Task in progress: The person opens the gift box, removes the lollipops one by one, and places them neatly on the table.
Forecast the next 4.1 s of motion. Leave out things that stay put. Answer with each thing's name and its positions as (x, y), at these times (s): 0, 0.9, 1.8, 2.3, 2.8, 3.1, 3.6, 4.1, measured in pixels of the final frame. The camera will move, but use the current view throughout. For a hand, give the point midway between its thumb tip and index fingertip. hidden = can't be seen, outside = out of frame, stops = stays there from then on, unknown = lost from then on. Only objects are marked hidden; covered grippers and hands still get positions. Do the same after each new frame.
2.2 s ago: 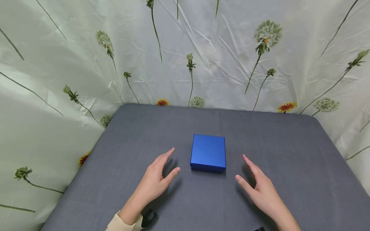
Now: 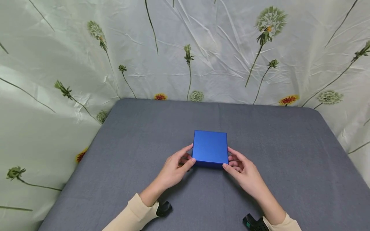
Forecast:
blue square box lid: (210, 148) (211, 147) (206, 142) (184, 145) (166, 151) (162, 155) (159, 158) (160, 154)
left hand: (193, 153) (194, 152) (187, 149) (164, 151) (146, 158) (141, 159) (135, 159) (136, 160)
right hand: (224, 157) (225, 156) (221, 152) (200, 154) (183, 160) (178, 163) stops

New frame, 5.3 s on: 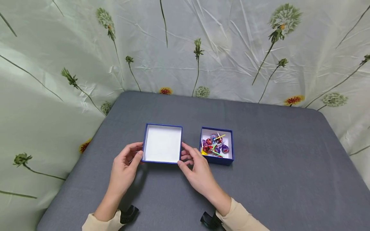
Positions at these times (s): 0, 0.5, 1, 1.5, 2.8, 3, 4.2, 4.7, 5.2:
left hand: (140, 148) (142, 149) (142, 150) (141, 151) (153, 147) (164, 147) (198, 148) stops
right hand: (177, 153) (175, 154) (173, 156) (173, 156) (181, 166) (188, 166) (230, 142) (225, 135) (226, 136)

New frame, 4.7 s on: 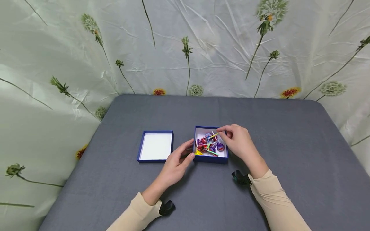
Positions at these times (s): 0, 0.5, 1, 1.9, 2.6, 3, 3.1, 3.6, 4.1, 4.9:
red lollipop with yellow stick: (206, 140) (206, 140) (206, 140) (211, 133) (228, 133) (242, 134) (245, 134) (248, 136) stops
right hand: (218, 133) (219, 134) (218, 136) (224, 132) (242, 133) (256, 135) (259, 136) (263, 138) (262, 142) (261, 145)

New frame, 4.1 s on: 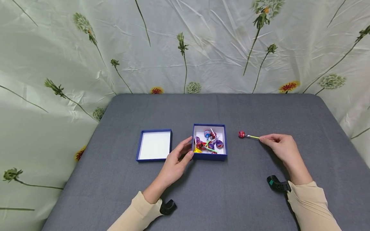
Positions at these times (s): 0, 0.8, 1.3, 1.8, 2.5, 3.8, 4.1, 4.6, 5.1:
right hand: (261, 139) (260, 142) (260, 141) (259, 138) (246, 132) (216, 146) (214, 149) (213, 153) (213, 154)

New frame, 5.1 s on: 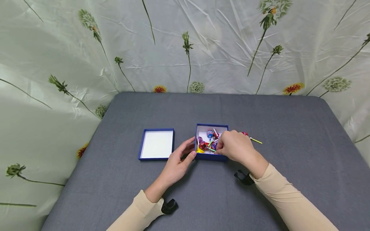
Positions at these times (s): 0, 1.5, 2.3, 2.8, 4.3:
dark red lollipop with green stick: (208, 147) (210, 142) (219, 136) (230, 128) (256, 132)
right hand: (216, 154) (222, 145) (233, 139) (244, 133) (268, 137)

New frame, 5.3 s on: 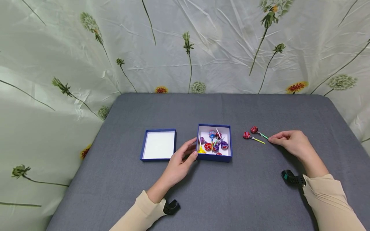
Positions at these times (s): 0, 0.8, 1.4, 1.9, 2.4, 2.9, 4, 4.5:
right hand: (270, 139) (269, 135) (253, 133) (227, 141) (215, 147) (214, 147) (215, 146) (220, 142)

